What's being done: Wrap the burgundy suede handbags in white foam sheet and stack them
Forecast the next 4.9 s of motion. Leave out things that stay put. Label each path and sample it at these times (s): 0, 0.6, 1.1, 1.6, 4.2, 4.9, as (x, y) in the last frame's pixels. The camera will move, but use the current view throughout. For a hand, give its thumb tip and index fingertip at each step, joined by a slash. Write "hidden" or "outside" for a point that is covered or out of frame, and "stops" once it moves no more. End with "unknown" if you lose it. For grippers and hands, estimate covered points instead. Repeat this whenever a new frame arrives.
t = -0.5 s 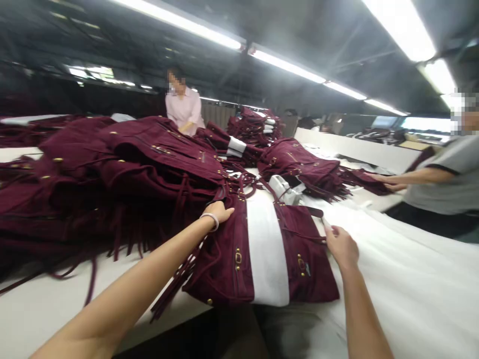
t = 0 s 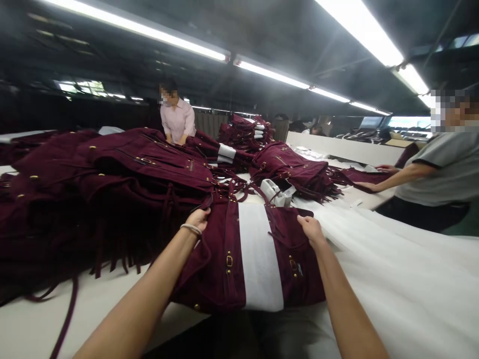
burgundy handbag with white foam band: (259, 256) (260, 256) (261, 257) (264, 258) (227, 90) (210, 98)
right hand: (297, 218)/(298, 224) (294, 224)/(288, 218) (286, 229)/(290, 223) (287, 229)/(289, 223) (264, 74)/(271, 78) (238, 98)/(240, 102)

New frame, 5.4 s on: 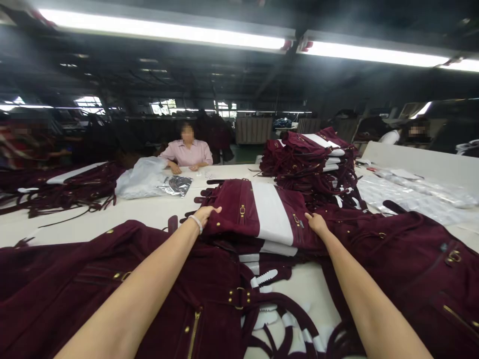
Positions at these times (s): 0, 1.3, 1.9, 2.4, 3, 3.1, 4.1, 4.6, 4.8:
burgundy handbag with white foam band: (266, 212) (288, 204) stops
burgundy suede handbag: (153, 294) outside outside hidden hidden hidden hidden hidden hidden
left hand: (229, 209)/(223, 214) outside unknown
right hand: (306, 215)/(309, 217) outside unknown

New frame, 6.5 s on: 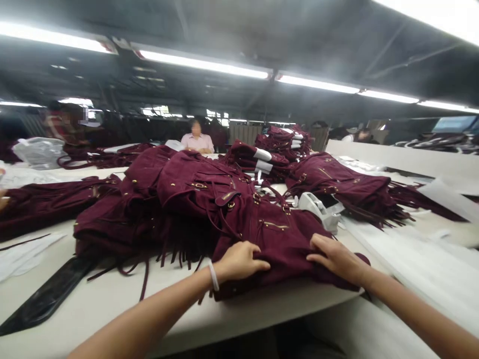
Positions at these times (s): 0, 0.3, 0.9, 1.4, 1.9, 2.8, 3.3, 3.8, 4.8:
burgundy suede handbag: (278, 244) (281, 247) (283, 253) (281, 261) (280, 259) (274, 255) (273, 251) (274, 256) (274, 250)
left hand: (268, 268)/(256, 266) (267, 262)/(257, 262) (255, 246)/(235, 251) (243, 258)/(244, 253) (233, 257)/(251, 259) (231, 282)/(252, 269) (260, 290)/(279, 285) (253, 300)/(273, 293) (275, 301)/(288, 290)
right hand: (308, 256)/(313, 255) (331, 283)/(328, 263) (328, 252)/(338, 247) (326, 278)/(319, 261) (349, 271)/(324, 256) (350, 314)/(337, 288) (363, 280)/(354, 276) unknown

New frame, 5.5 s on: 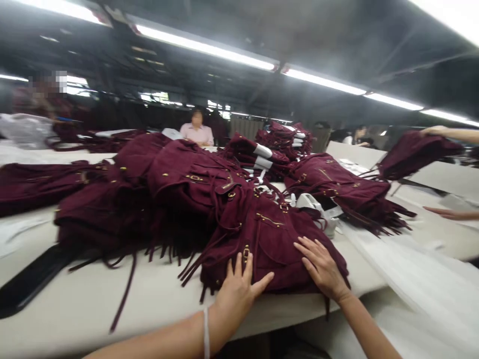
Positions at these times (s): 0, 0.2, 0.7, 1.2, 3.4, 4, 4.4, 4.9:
burgundy suede handbag: (269, 247) (270, 247) (274, 247) (275, 249) (282, 258) (276, 257) stops
left hand: (251, 287)/(273, 275) (247, 288)/(272, 276) (256, 270)/(247, 270) (241, 265)/(246, 247) (226, 237)/(223, 243) (215, 235)/(212, 225) (245, 209)/(242, 209) (234, 210)/(231, 213)
right hand: (303, 262)/(293, 246) (305, 267)/(303, 245) (319, 245)/(320, 241) (330, 283)/(337, 263) unknown

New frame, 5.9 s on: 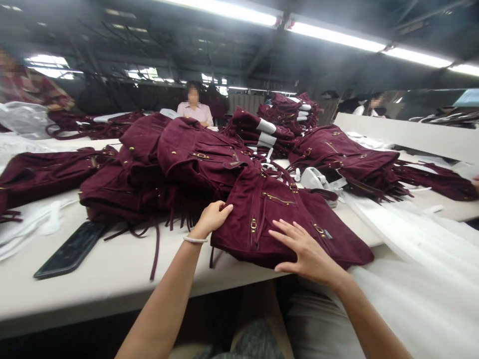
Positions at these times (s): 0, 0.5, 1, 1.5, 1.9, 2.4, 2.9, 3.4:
burgundy suede handbag: (281, 221) (280, 220) (279, 220) (280, 219) (280, 220) (279, 219) (271, 224) (273, 222)
left hand: (232, 206)/(230, 212) (233, 200)/(228, 210) (230, 232)/(227, 221) (226, 224)/(222, 229) (223, 222)/(217, 218) (223, 231)/(218, 238) (207, 237)/(206, 236) (267, 234)/(278, 224)
right hand: (278, 262)/(272, 231) (286, 248)/(277, 234) (278, 243)/(271, 227) (272, 245)/(264, 233) (277, 247)/(263, 233) (280, 248)/(270, 237) (278, 261)/(267, 240) (272, 265)/(271, 242)

